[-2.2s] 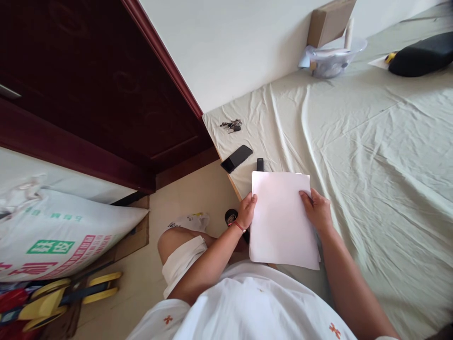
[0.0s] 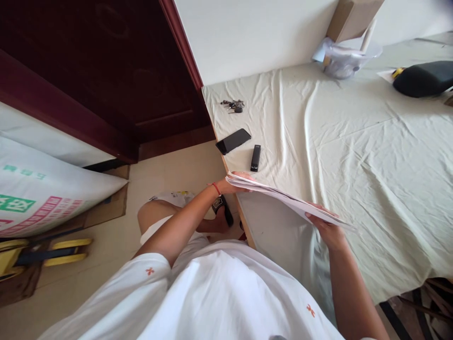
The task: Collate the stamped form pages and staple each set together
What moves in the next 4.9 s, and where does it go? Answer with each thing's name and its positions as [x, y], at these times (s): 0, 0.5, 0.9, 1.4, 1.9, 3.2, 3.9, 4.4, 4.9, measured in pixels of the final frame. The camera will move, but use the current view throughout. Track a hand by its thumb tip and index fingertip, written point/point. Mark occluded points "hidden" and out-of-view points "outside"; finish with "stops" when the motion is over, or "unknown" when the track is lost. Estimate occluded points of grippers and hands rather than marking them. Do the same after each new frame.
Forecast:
stack of stamped form pages: [289, 198] [293, 188] [297, 190] [277, 192] [281, 211] [278, 208] stops
left hand: [252, 182]/[252, 178] [254, 189]/[253, 185] [252, 189]/[256, 187] [257, 188]/[254, 175] [263, 197]/[266, 191] [256, 177]/[258, 181] [253, 176]/[250, 181] [250, 167]/[254, 159] [255, 161]/[252, 170]

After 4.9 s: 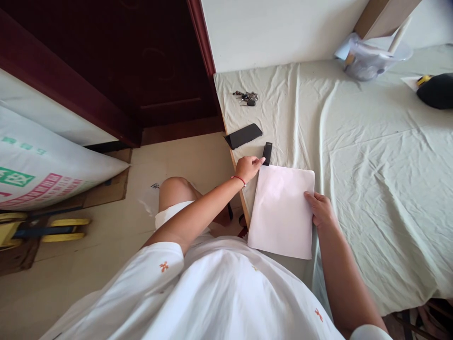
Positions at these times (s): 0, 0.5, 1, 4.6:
stack of stamped form pages: [282, 211] [282, 210] [296, 216] [262, 205]
left hand: [265, 159]/[261, 168] [266, 162]/[256, 168] [256, 162]/[256, 173] [256, 196]/[256, 191]
right hand: [302, 192]/[302, 195] [302, 192]/[302, 195] [321, 200]/[318, 199] [311, 191]/[313, 192]

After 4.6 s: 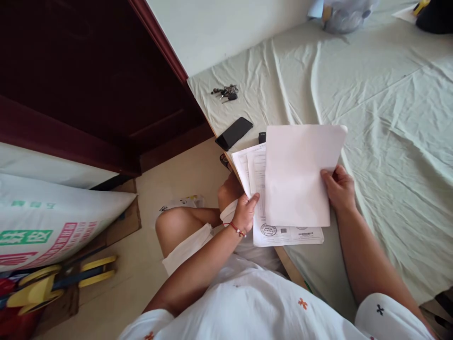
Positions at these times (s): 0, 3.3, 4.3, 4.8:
stack of stamped form pages: [273, 200] [268, 212] [273, 215] [274, 214]
white sheets with blank backs: [300, 175] [289, 193] [293, 189] [286, 190]
left hand: [263, 193]/[262, 187] [249, 206]/[249, 197] [249, 211]/[251, 203] [246, 207]/[252, 202]
right hand: [322, 171]/[326, 171] [306, 181]/[311, 175] [310, 180]/[309, 173] [303, 181]/[302, 180]

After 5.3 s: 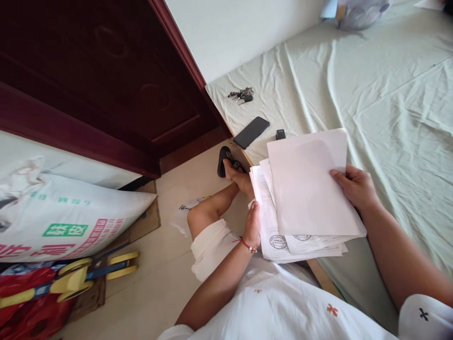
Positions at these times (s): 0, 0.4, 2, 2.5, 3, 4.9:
stack of stamped form pages: [292, 210] [291, 212] [292, 207] [288, 210] [297, 205] [302, 168]
white sheets with blank backs: [313, 184] [319, 183] hidden [327, 181] [301, 197] hidden
left hand: [258, 201]/[264, 198] [263, 201]/[268, 198] [264, 204]/[269, 199] [270, 206]/[270, 202] [259, 202]/[268, 199] [265, 188]/[269, 190]
right hand: [332, 171]/[331, 172] [337, 172]/[337, 164] unknown

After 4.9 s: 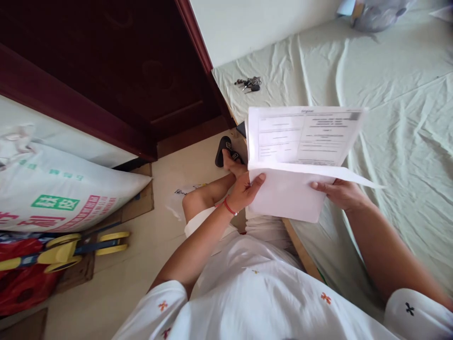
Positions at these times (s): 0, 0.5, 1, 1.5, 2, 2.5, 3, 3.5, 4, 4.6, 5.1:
stack of stamped form pages: [301, 161] [341, 158] [325, 170] [306, 190] [306, 194] [303, 195] [301, 194] [317, 199] [321, 192] stops
left hand: [265, 175]/[267, 178] [284, 157]/[281, 152] [291, 160]/[288, 161] [273, 167]/[272, 155] [275, 167]/[269, 165] [268, 161]/[268, 155] [263, 162]/[267, 164] [274, 159]/[270, 165] [278, 151]/[278, 153] [285, 136]/[278, 145] [288, 143]/[277, 149]

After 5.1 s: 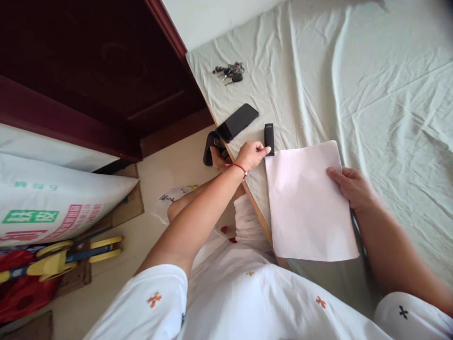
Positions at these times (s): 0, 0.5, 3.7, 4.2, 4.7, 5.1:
stack of stamped form pages: [310, 202] [304, 216] [261, 232] [270, 226] stops
white sheets with blank backs: hidden hidden [299, 208] [404, 220] [328, 217] [288, 216]
left hand: [275, 147]/[262, 155] [242, 195]/[257, 204] [242, 239]/[247, 238] [244, 239]/[252, 234] [249, 243]/[253, 232] [249, 245]/[252, 232]
right hand: [324, 169]/[321, 173] [337, 193]/[329, 195] [326, 203]/[327, 201] [352, 201]/[345, 197] unknown

